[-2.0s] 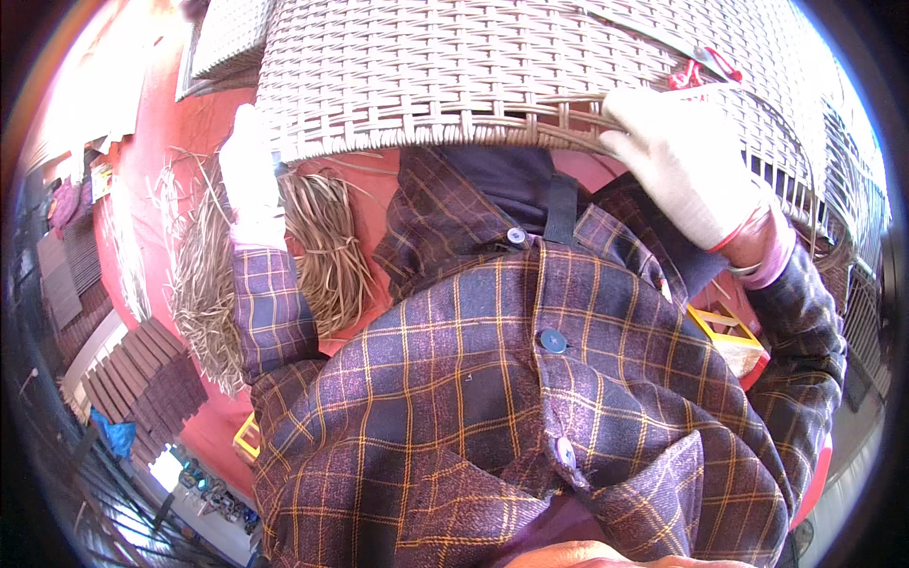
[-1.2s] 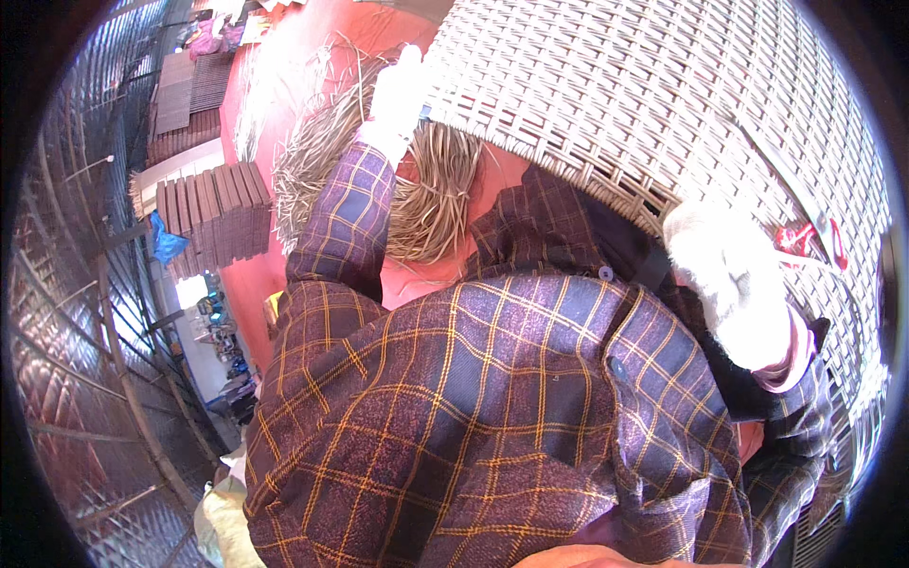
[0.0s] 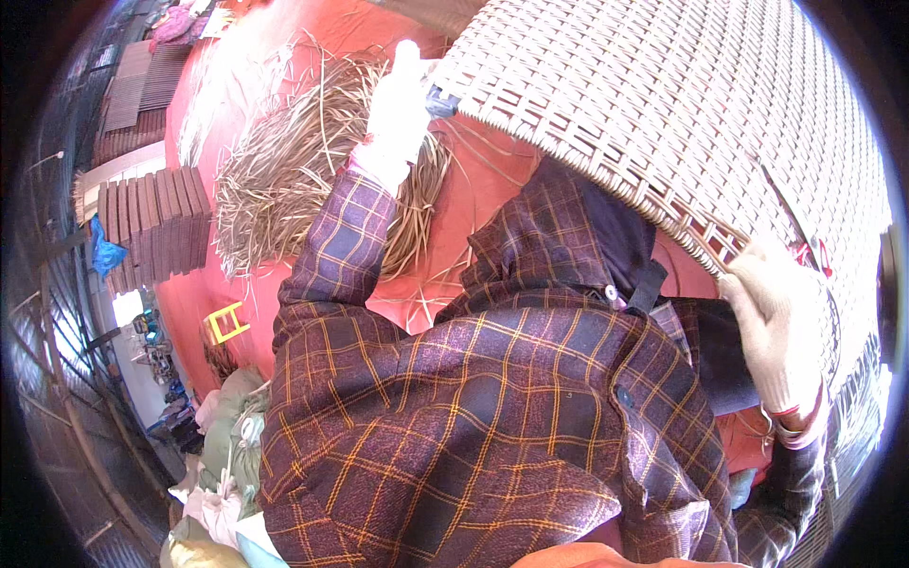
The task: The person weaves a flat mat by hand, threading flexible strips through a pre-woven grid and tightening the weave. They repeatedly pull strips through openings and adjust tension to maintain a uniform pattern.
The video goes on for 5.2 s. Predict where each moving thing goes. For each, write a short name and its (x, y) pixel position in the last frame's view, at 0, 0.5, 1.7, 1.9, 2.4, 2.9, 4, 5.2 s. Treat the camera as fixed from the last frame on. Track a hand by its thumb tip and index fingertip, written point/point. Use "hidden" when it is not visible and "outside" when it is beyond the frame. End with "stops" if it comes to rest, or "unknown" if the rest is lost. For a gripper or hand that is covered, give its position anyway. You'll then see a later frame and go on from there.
woven wicker panel: (696, 99) (690, 121) (751, 140) (713, 80) outside outside outside outside
left hand: (407, 49)/(451, 61) (430, 57)/(424, 58) (559, 114)/(561, 102) (534, 45)/(530, 37) (441, 60)/(451, 42) (462, 62)/(476, 51) (476, 54)/(482, 41) (485, 56)/(495, 45)
right hand: (727, 280)/(729, 273) (747, 254)/(728, 291) (653, 168)/(651, 146) (648, 157)/(647, 130) (502, 47)/(516, 37) (494, 49)/(492, 29) (514, 41)/(504, 25) (515, 42)/(495, 23)

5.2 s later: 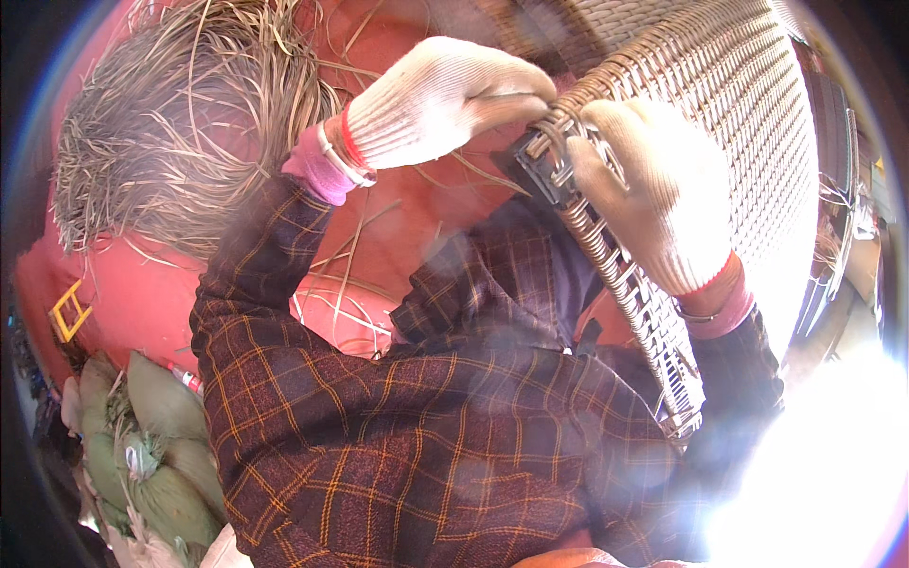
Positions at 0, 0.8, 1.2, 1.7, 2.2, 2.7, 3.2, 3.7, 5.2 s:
woven wicker panel: (746, 149) (725, 135) (730, 148) (740, 146) (740, 146) (740, 166) (732, 161) (729, 152) (746, 166)
left hand: (525, 110)/(534, 96) (496, 128)/(541, 109) (547, 120)/(536, 105) (532, 114)/(548, 95) (544, 113)/(554, 92) (525, 109)/(550, 91) (508, 119)/(547, 92) (521, 119)/(547, 96) (529, 105)/(547, 88)
right hand: (588, 143)/(588, 117) (590, 154)/(588, 135) (600, 129)/(593, 110) (591, 137)/(599, 114) (623, 151)/(626, 118) (607, 156)/(605, 117) (607, 161)/(598, 119) (619, 152)/(606, 119) (586, 125)/(600, 123)

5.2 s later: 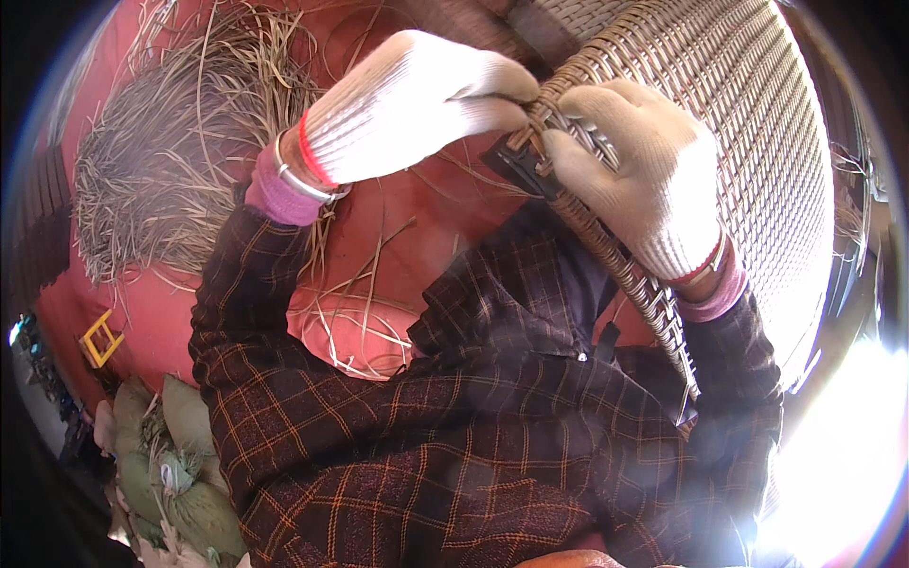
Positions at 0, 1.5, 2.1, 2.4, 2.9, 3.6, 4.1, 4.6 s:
woven wicker panel: (746, 149) (722, 200) (727, 190) (725, 185) (724, 167) (695, 128) (709, 182) (709, 182)
thin tan weaving strip: hidden hidden hidden hidden hidden (510, 127) (501, 138) (498, 181)
left hand: (507, 116)/(524, 95) (525, 148)/(524, 146) (535, 157)/(544, 147) (546, 162)/(562, 138) (547, 136)/(548, 140) (482, 119)/(491, 117) (474, 135)/(482, 138) (478, 195)/(486, 180)
right hand: (566, 129)/(581, 124) (477, 331)/(483, 323) (473, 329)/(477, 320) (472, 328)/(475, 319) (475, 326)/(469, 315) (563, 211)/(556, 166) (484, 284)/(473, 257) (514, 185)/(510, 160)

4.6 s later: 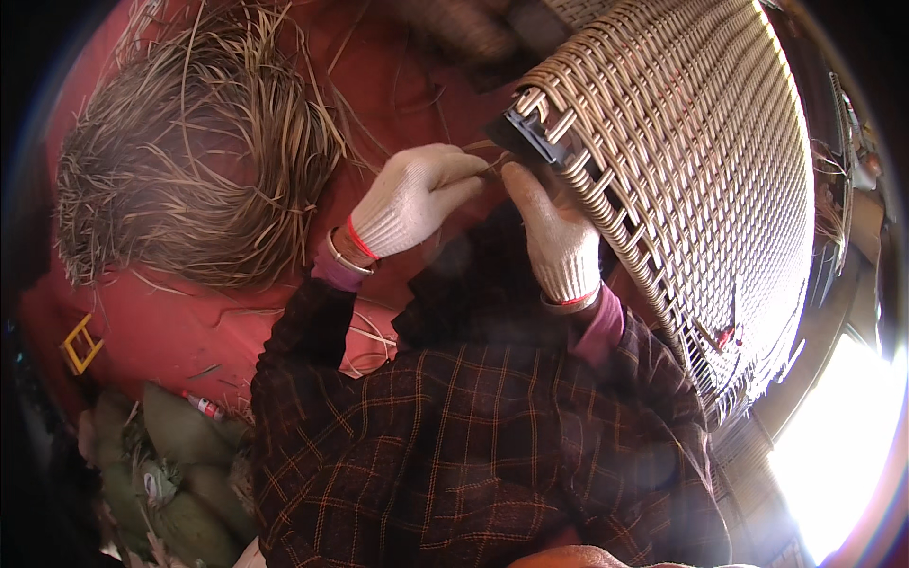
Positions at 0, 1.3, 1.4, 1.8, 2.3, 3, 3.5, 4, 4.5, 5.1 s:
thin tan weaving strip: (494, 166) (496, 243) (496, 241) (496, 195) (505, 200) (503, 197) (492, 203) (485, 209) (485, 207) (501, 206)
left hand: (473, 181)/(480, 167) (472, 177)/(482, 176) (478, 170)/(484, 166) (497, 168)/(494, 149) (528, 165)/(544, 143) (520, 149)/(532, 129) (527, 180)/(531, 149) (521, 181)/(530, 155) (518, 210)/(535, 196) (499, 142)/(505, 150)
right hand: (512, 169)/(507, 145) (515, 190)/(493, 185) (513, 196)/(496, 176) (502, 208)/(478, 194) (506, 211)/(477, 198) (499, 208)/(477, 202) (485, 225)/(465, 232) (478, 236)/(477, 268) (479, 230)/(474, 259) (495, 219)/(476, 226)

